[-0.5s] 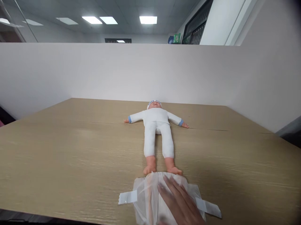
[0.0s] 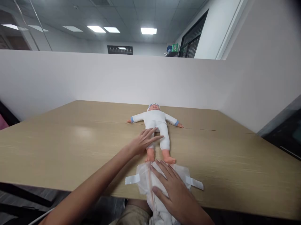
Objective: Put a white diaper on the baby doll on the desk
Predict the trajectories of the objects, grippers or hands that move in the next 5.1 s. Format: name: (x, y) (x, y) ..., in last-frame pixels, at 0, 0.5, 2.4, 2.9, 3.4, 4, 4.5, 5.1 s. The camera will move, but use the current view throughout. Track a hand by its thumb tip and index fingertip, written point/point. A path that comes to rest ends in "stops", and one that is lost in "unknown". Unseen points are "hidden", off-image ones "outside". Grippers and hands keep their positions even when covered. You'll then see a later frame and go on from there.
baby doll in white outfit: (155, 120) (155, 120) (154, 117) (154, 119) (154, 119) (154, 129) stops
white diaper: (164, 195) (164, 187) (156, 137) (156, 137) (156, 137) (156, 131) (153, 123) (153, 132)
left hand: (145, 145)/(162, 137) (162, 150)/(166, 149) (151, 136)/(156, 129) (135, 143)/(149, 139) (146, 144)/(151, 138) (150, 126)/(150, 128) unknown

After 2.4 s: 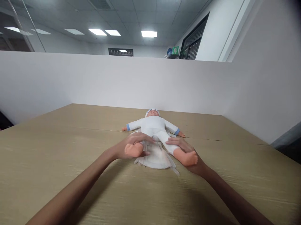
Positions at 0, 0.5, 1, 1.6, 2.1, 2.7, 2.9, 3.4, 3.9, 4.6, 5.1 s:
baby doll in white outfit: (154, 128) (154, 129) (154, 129) (153, 141) stops
white diaper: (155, 153) (155, 153) (155, 153) (155, 144) (153, 132) (153, 145) (155, 147) (154, 150) (153, 148) (154, 145) (151, 149)
left hand: (150, 155)/(156, 145) (131, 160)/(148, 156) (143, 163)/(149, 154) (149, 140)/(149, 141) unknown

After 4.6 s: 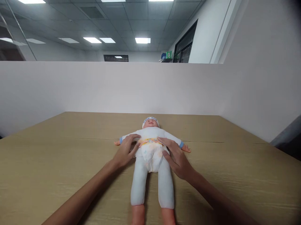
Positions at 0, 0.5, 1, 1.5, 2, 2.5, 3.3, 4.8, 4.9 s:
left hand: (140, 144)/(141, 138) (129, 148)/(124, 152) (143, 136)/(142, 145) (145, 142)/(143, 139) (148, 180)/(147, 184) (153, 172)/(144, 172) (151, 172)/(147, 172) (147, 161)/(147, 162) (147, 161)/(146, 162)
right hand: (163, 152)/(158, 140) (141, 145)/(148, 143) (142, 144)/(148, 145) (148, 140)/(150, 140) (155, 188)/(155, 190) (159, 174)/(159, 176) (157, 175)/(160, 172) (160, 166)/(162, 164) (161, 165)/(163, 164)

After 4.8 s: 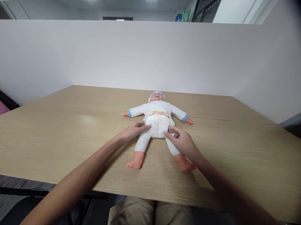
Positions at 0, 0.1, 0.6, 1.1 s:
left hand: (153, 125)/(152, 128) (153, 125)/(151, 128) (148, 124)/(146, 125) (143, 113)/(141, 109)
right hand: (164, 131)/(165, 132) (165, 131)/(166, 132) (171, 129)/(172, 129) (171, 112)/(172, 113)

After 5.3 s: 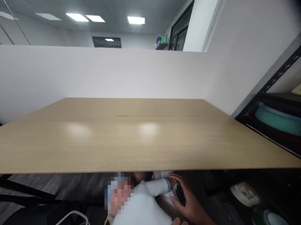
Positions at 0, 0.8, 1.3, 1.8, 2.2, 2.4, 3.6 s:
baby doll in white outfit: (143, 212) outside (161, 197) (156, 174) (152, 159) (149, 142) (145, 112)
right hand: (173, 196)/(170, 177) outside/(132, 201) (176, 157)/(172, 149) (179, 155)/(177, 149) (173, 148)/(174, 144) (167, 134)/(169, 133) (161, 113)/(163, 110)

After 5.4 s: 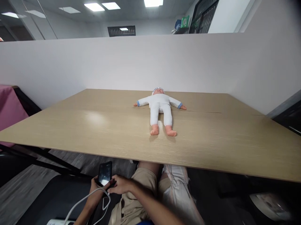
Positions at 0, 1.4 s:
black smartphone: (105, 173) (117, 174)
left hand: (110, 180)/(100, 177) (111, 172)/(114, 167)
right hand: (109, 195)/(111, 182) (117, 167)/(119, 164)

